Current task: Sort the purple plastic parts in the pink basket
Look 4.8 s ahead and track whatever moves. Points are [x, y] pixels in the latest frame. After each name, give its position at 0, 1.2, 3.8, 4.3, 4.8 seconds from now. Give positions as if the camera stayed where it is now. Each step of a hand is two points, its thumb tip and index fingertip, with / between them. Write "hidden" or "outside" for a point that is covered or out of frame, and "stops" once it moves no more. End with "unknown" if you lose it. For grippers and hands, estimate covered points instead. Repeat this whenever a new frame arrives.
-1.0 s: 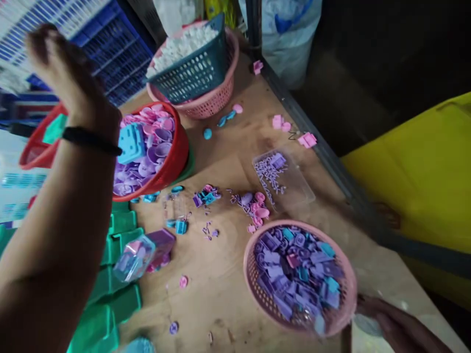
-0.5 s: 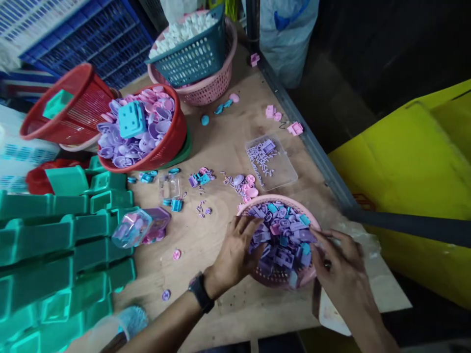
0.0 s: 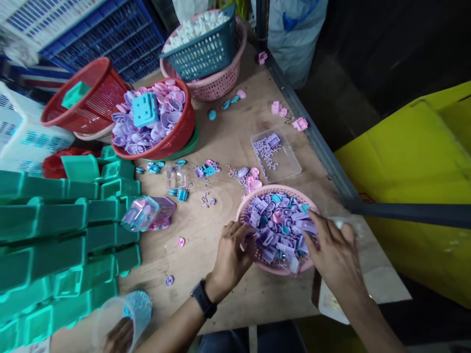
small bunch of purple plastic parts: hidden hidden [217, 251] [211, 252] [204, 253]
small clear plastic bag: [348, 230] [325, 238] [309, 263] outside outside
left hand: [253, 238]/[257, 235] [259, 263]/[268, 256] [210, 269]/[217, 265] unknown
right hand: [306, 229]/[306, 214] [290, 247]/[290, 235] [291, 272]/[312, 251] outside outside

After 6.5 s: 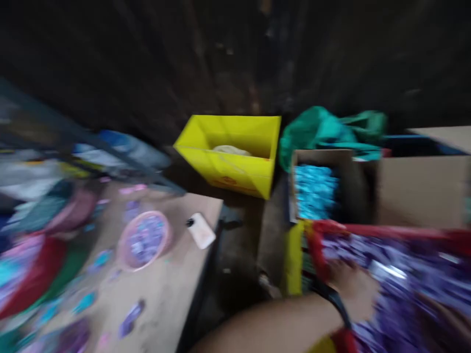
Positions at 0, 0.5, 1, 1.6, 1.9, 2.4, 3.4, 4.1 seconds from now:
round pink basket of purple parts: [145, 240] [145, 240] [147, 239] [125, 267] [123, 267] [129, 295] hidden hidden
smartphone in pale pink case: [200, 230] [200, 230] [200, 230] [198, 227] [202, 235] [295, 306] hidden hidden
small clear plastic bag: hidden hidden [258, 247] [220, 221] [205, 249] [266, 310] hidden hidden
left hand: [358, 290]/[364, 280] [216, 241]/[223, 248] [154, 254]/[161, 251] [140, 282]/[138, 282] [138, 285]/[137, 282] [233, 286]/[228, 279] unknown

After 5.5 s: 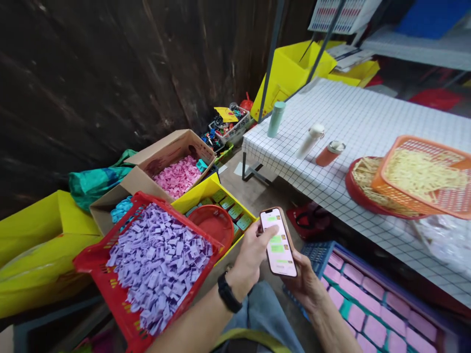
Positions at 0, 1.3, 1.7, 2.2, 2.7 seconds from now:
smartphone in pale pink case: [278, 242] [331, 213] [346, 211] [340, 210] [331, 207]
left hand: [281, 227]/[277, 224] [351, 205]/[326, 197] [367, 206]/[341, 195] [352, 200]/[330, 198] [348, 199]/[326, 202]
right hand: [291, 250]/[273, 239] [344, 220]/[321, 210] [359, 226]/[334, 214] [356, 213]/[336, 206] [343, 215]/[321, 209]

